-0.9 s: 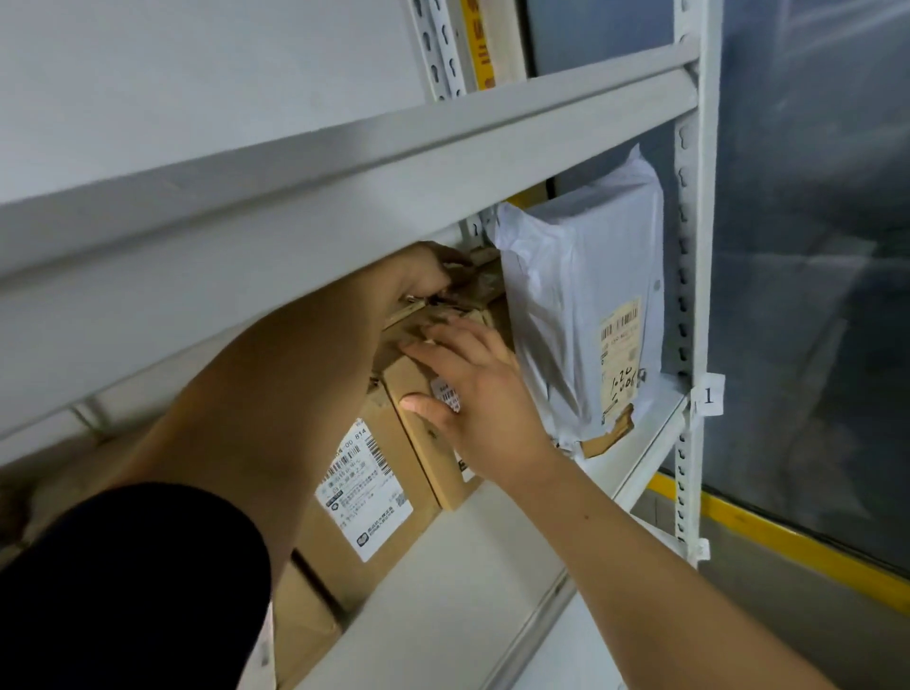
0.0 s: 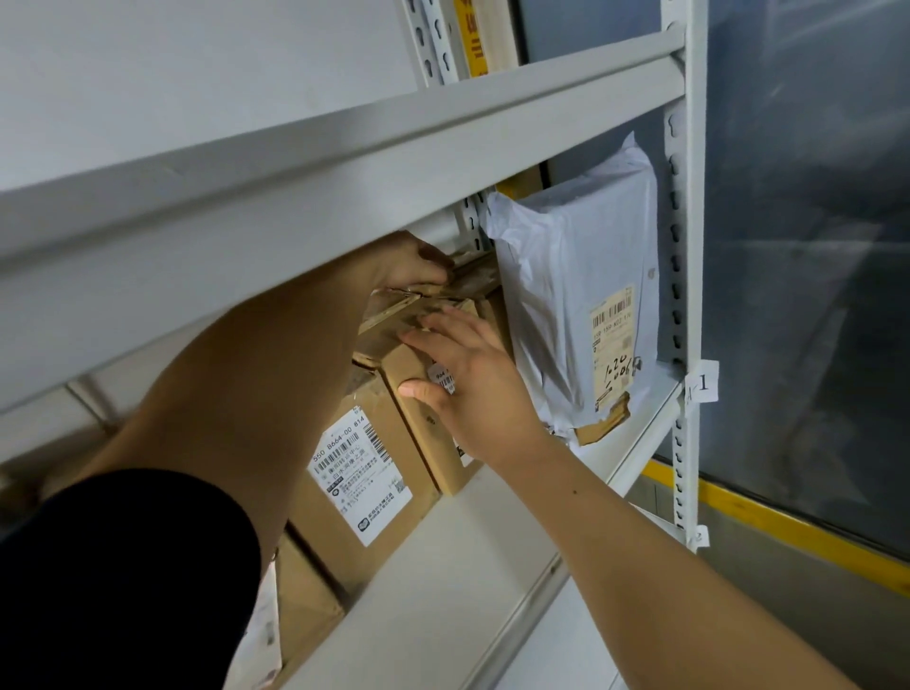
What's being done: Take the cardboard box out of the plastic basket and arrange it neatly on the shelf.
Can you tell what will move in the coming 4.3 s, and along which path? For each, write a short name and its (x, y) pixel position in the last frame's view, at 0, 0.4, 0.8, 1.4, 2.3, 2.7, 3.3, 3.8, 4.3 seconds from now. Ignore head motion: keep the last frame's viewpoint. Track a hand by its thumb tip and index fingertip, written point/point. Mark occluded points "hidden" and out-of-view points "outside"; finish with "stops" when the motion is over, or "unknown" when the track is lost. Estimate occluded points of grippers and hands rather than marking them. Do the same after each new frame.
left hand: (450, 277)/(454, 265) (423, 275)/(409, 275) (269, 437)/(234, 392) (151, 625)/(71, 484) outside outside unknown
right hand: (405, 382)/(410, 329) (398, 386)/(391, 325) (297, 474)/(296, 386) (231, 500)/(207, 423) outside outside unknown

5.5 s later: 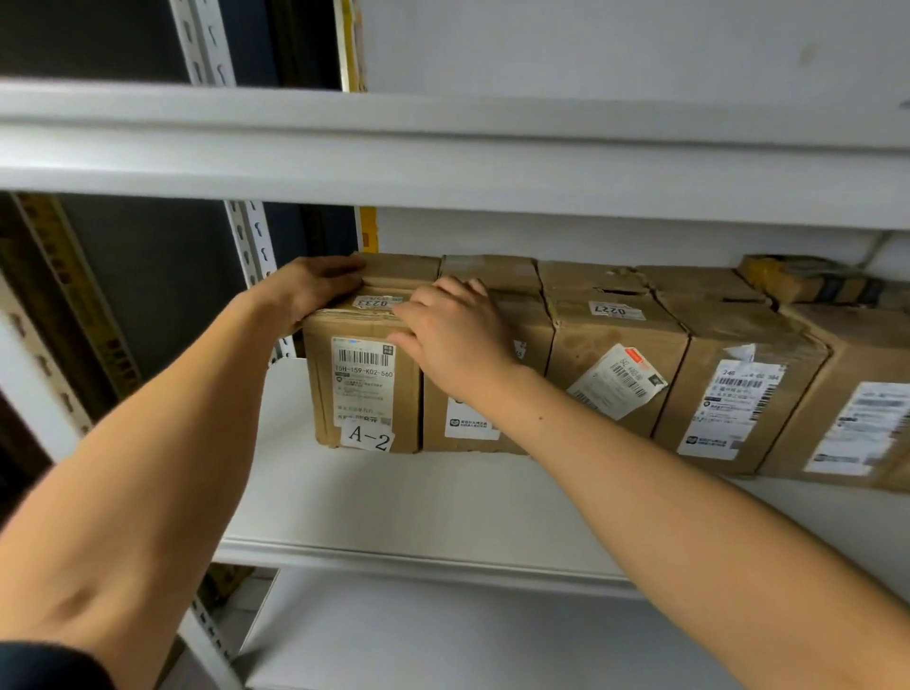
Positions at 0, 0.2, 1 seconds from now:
left hand: (364, 275)/(366, 258) (364, 272)/(366, 260) (541, 355)/(529, 280)
right hand: (392, 327)/(400, 305) (425, 339)/(428, 284) (633, 355)/(632, 294)

